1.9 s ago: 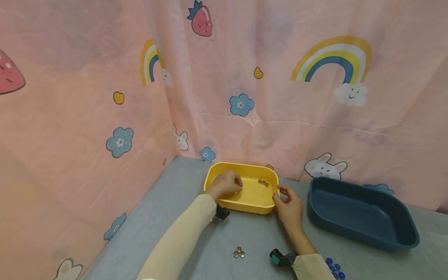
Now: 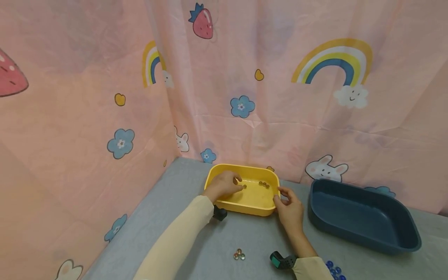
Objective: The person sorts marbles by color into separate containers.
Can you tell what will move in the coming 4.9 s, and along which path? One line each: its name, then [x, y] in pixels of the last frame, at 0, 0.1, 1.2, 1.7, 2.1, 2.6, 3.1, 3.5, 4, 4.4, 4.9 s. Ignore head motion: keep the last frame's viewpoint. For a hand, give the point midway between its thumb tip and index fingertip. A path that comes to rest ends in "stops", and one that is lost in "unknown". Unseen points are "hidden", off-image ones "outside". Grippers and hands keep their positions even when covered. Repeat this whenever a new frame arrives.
amber glass marble: [245, 187] [261, 187] stops
left hand: [248, 185] [249, 185] [252, 189] [251, 193] [249, 204] [249, 222] [248, 236] [248, 245] [247, 250] stops

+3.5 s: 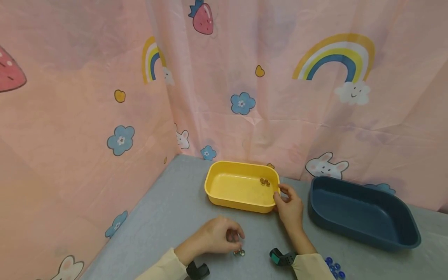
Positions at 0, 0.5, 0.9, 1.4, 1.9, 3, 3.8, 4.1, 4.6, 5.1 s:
amber glass marble: [239, 248] [239, 248] [240, 248] [240, 249] [240, 248] [241, 222] [241, 199] [241, 192] [238, 188] [237, 185]
left hand: [248, 242] [247, 247] [247, 248] [247, 248] [246, 247] [248, 221] [247, 198] [248, 192] [245, 188] [244, 185]

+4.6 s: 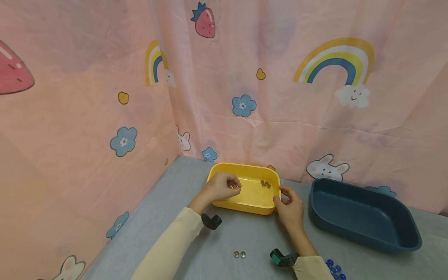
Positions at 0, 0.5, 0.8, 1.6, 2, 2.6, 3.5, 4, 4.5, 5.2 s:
amber glass marble: [239, 189] [238, 186] [239, 185] [238, 189] [239, 189] [239, 189] [260, 182] stops
left hand: [246, 189] [245, 186] [245, 185] [245, 189] [245, 189] [245, 189] [247, 188] [247, 190] [244, 195] [245, 212]

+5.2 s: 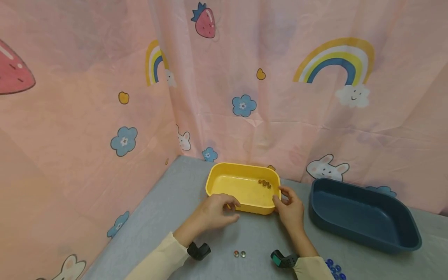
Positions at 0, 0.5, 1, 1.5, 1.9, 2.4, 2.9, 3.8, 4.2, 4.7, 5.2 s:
amber glass marble: [237, 254] [237, 254] [237, 254] [237, 254] [237, 253] [237, 253] [237, 248] [236, 208] [236, 191] stops
left hand: [245, 212] [247, 231] [247, 245] [244, 252] [243, 254] [242, 254] [242, 249] [242, 208] [243, 191] stops

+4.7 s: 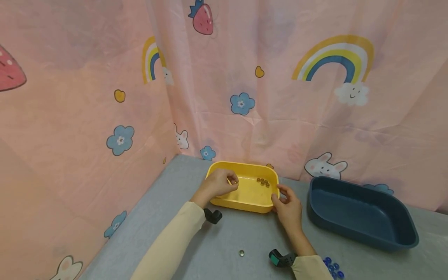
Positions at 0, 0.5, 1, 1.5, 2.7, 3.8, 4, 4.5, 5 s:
amber glass marble: [237, 185] [235, 188] hidden hidden [258, 179] stops
left hand: [244, 185] [242, 188] [242, 190] [243, 189] [246, 186] [250, 203] [250, 213] [250, 234] [250, 249]

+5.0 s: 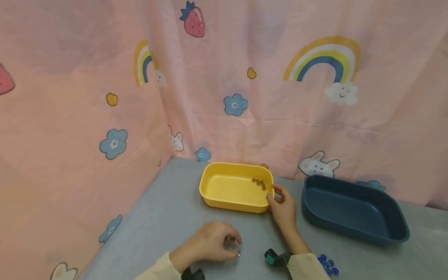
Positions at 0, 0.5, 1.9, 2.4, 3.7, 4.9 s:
pale amber glass marble: [238, 254] [238, 254] [238, 253] [237, 245] [234, 192] [232, 188]
left hand: [246, 248] [244, 251] [244, 252] [243, 243] [242, 191] [239, 188]

